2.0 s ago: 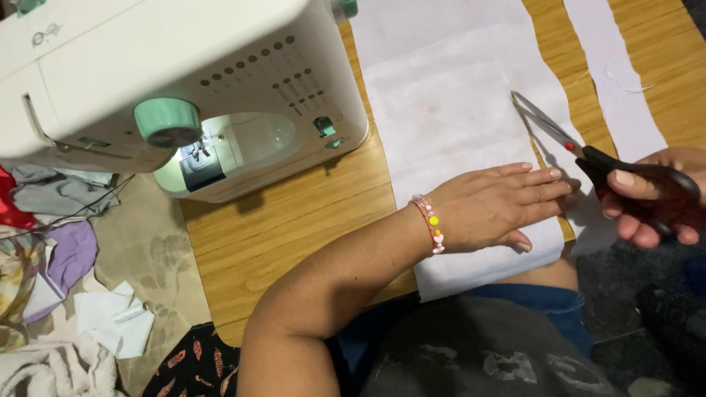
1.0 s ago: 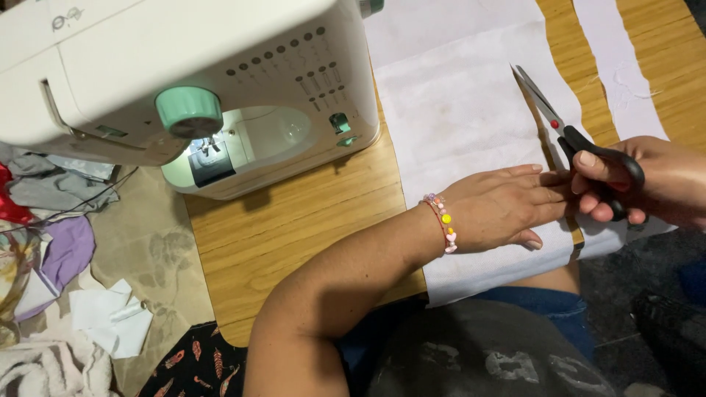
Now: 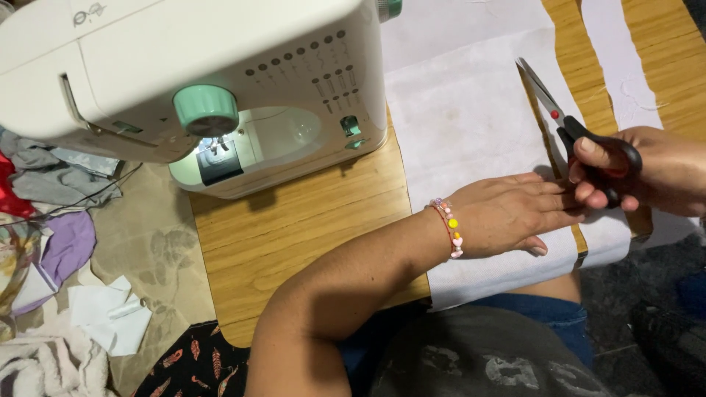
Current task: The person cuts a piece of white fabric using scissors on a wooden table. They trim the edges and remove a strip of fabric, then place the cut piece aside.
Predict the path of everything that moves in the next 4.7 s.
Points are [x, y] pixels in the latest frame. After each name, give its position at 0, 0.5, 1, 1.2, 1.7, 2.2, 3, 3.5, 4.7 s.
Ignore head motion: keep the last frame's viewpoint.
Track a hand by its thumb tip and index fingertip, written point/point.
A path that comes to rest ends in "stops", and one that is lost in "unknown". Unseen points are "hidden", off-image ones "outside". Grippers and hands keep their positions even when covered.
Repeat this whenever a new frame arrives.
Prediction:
black and red scissors: [564, 125] [559, 114] [553, 99] [551, 100] [548, 104] [545, 88] [542, 70] [540, 53] [530, 20]
left hand: [540, 258]/[591, 212] [543, 255]/[588, 214] [545, 257]/[590, 217] [546, 261]/[592, 219] [548, 263]/[593, 219] [549, 268]/[595, 224] stops
right hand: [571, 143]/[574, 179] [563, 135]/[570, 170] [553, 117]/[552, 156] [555, 119]/[555, 159] [551, 124]/[560, 165] [547, 104]/[550, 143] [544, 87]/[545, 125] [541, 65]/[543, 102] [529, 28]/[533, 66]

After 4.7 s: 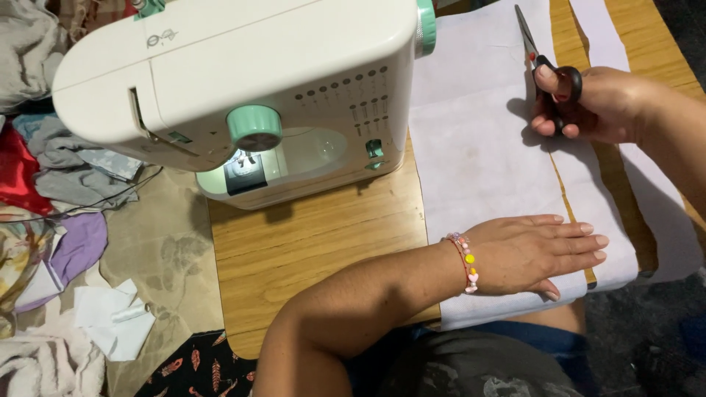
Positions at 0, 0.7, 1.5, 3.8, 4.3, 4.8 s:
black and red scissors: [537, 64] [535, 46] [636, 59] hidden hidden hidden
large white fabric piece: [485, 154] [485, 152] [499, 159] hidden hidden outside
black feather-print fabric: [205, 369] [205, 369] [205, 369] [205, 369] outside outside
right hand: [537, 71]/[538, 105] [528, 53]/[541, 83] [629, 101]/[688, 101] unknown

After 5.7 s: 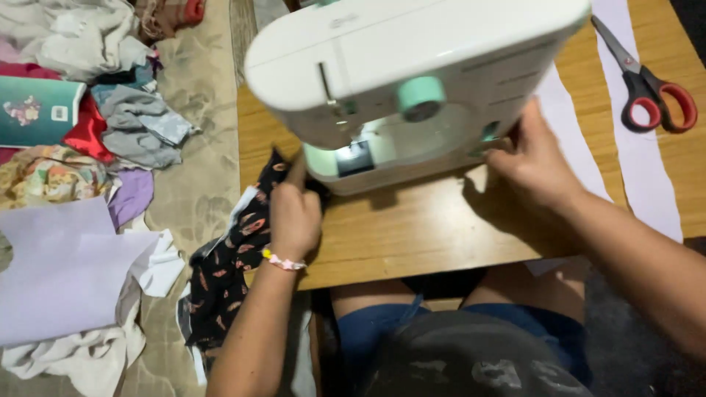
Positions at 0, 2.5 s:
black feather-print fabric: [237, 270] [364, 250]
white and mint sewing machine: [417, 86] [375, 152]
left hand: [307, 194]/[311, 142] [222, 226]/[231, 222]
right hand: [494, 153]/[498, 104] [503, 250]/[503, 244]

